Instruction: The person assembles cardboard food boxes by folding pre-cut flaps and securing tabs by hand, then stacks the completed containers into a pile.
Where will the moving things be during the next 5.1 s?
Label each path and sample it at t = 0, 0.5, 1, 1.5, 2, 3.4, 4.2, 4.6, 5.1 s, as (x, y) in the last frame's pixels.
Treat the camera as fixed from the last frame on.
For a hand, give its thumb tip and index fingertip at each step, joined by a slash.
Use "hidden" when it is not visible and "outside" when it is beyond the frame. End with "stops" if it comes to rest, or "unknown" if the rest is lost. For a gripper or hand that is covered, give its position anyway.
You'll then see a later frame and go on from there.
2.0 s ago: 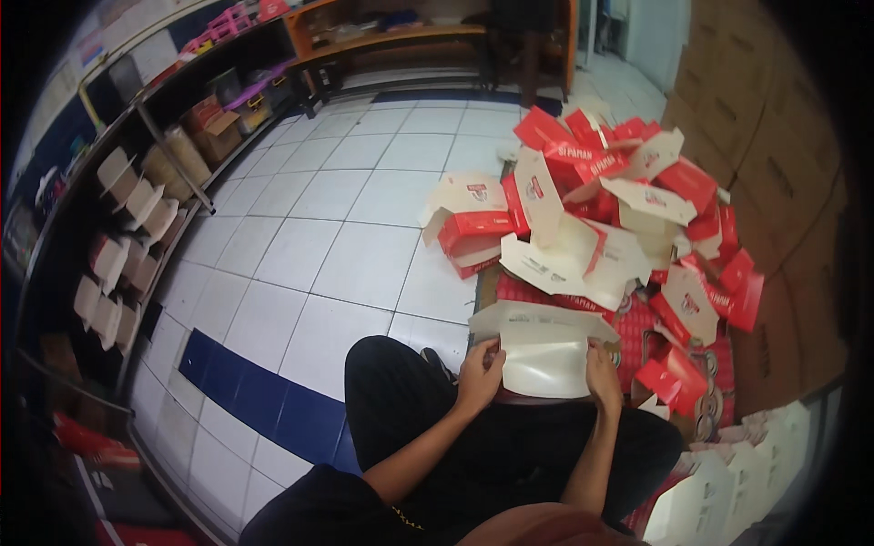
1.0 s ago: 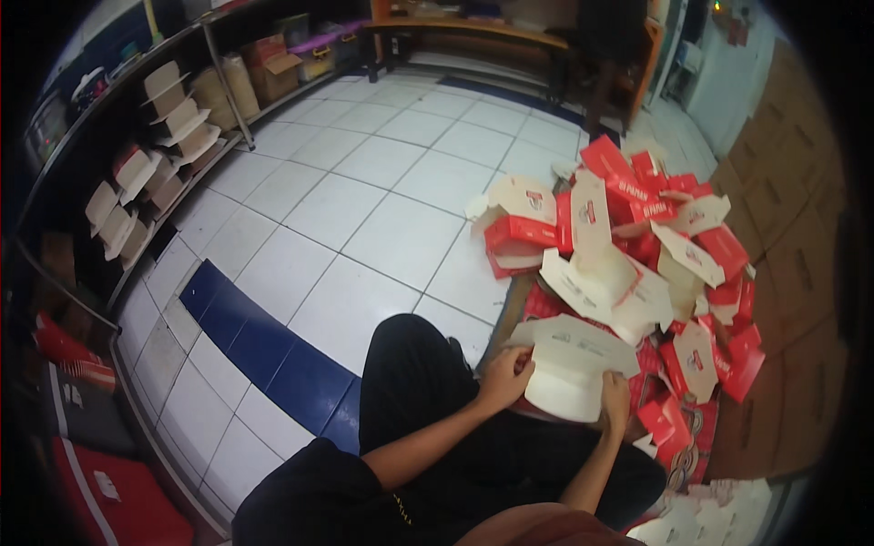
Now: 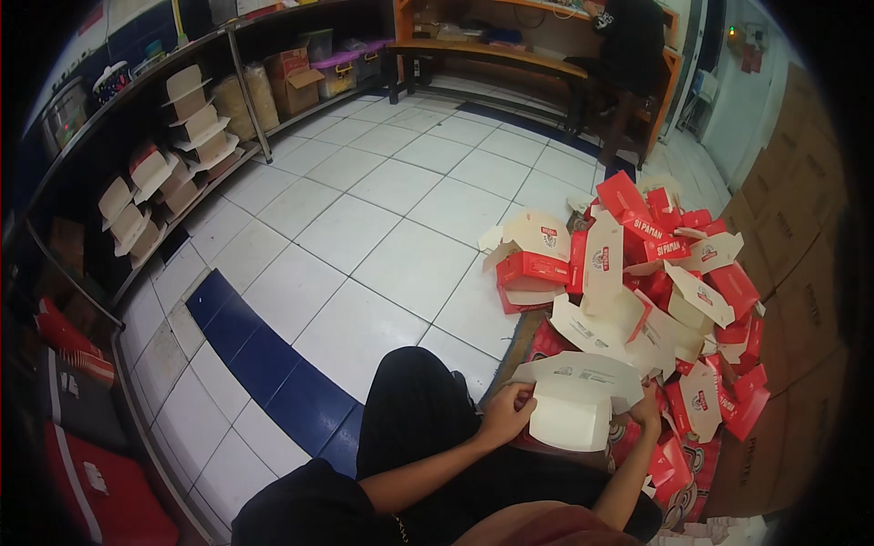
red and white food box: (608, 325) (716, 338) (590, 411) (586, 392) (582, 409) (578, 408) hidden hidden hidden
red and white food box: hidden hidden hidden (534, 266) (534, 266) (546, 284) (605, 417) (583, 412) (584, 416)
left hand: (534, 400)/(530, 388) (533, 398)/(529, 386) (532, 392)/(536, 385) (539, 399)/(540, 384) (543, 402)/(538, 390) (509, 289)/(510, 279) (564, 419)/(561, 407) (543, 402)/(544, 388) (550, 409)/(547, 385)
right hand: (623, 394)/(625, 384) (703, 409)/(713, 398) (616, 466)/(627, 456) (628, 419)/(632, 399) (615, 425)/(618, 425) (633, 412)/(636, 412) (650, 417)/(647, 414) (629, 410)/(625, 407) (629, 409)/(621, 408)

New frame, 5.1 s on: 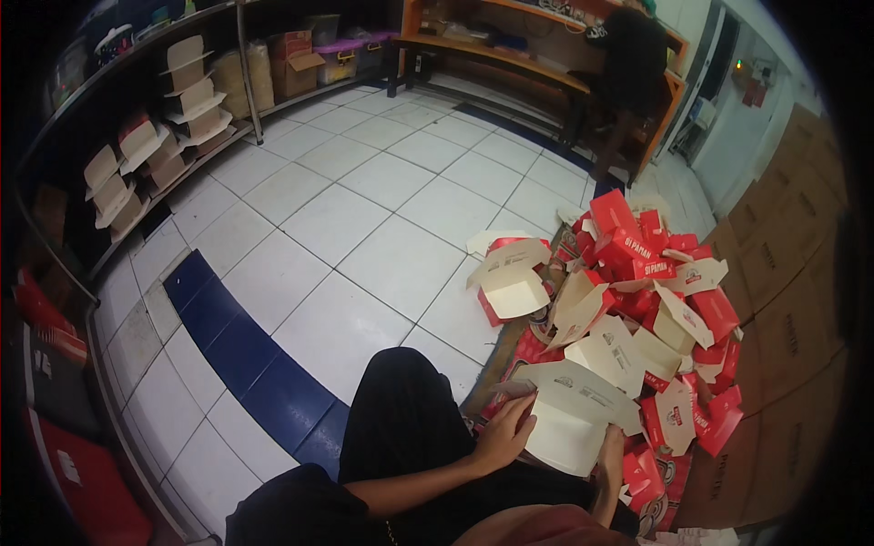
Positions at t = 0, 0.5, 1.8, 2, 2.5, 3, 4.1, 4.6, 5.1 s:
red and white food box: (513, 289) (511, 289) (590, 406) (591, 404) (578, 415) (571, 420) (578, 420) (578, 420) hidden
red and white food box: (579, 306) (579, 306) (579, 306) (579, 306) (579, 306) (579, 306) (574, 299) (461, 323) (461, 323)
red and white food box: (606, 355) (606, 355) (606, 355) (606, 355) (606, 355) (606, 355) hidden (683, 366) (599, 444)
left hand: (535, 417)/(534, 394) (513, 325)/(503, 305) (540, 420)/(537, 393) (542, 423)/(539, 395) (537, 419)/(533, 395) (527, 408)/(527, 397) (577, 217)/(590, 209) (726, 316)/(741, 310) (658, 421)/(673, 410)
right hand: (611, 423)/(602, 421) (613, 432)/(613, 431) (632, 423)/(631, 410) (641, 421)/(638, 410) (618, 429)/(618, 419) (616, 430)/(611, 431) (631, 423)/(642, 415) (734, 383)/(740, 349) (654, 431)/(658, 419)

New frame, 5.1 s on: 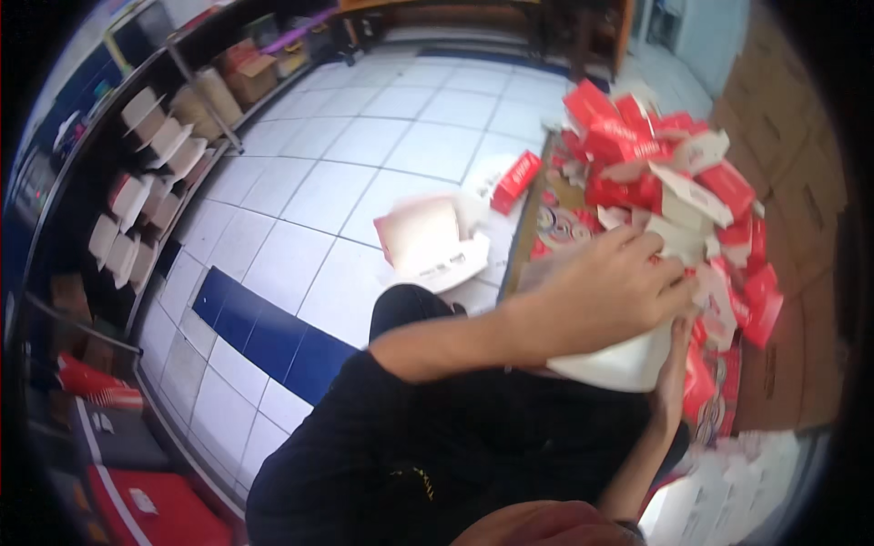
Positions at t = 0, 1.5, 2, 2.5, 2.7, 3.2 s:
red and white food box: (615, 341) (603, 329) (598, 319) stops
left hand: (659, 299)/(675, 284) (563, 320)/(558, 301) (422, 204)/(426, 175) (524, 172)/(509, 143) (424, 313)/(414, 286) (408, 488)/(382, 460)
right hand: (683, 321)/(688, 309) (650, 322)/(648, 321) (670, 348)/(674, 346) (699, 272)/(699, 254) (626, 206)/(628, 190) (454, 213)/(440, 195)

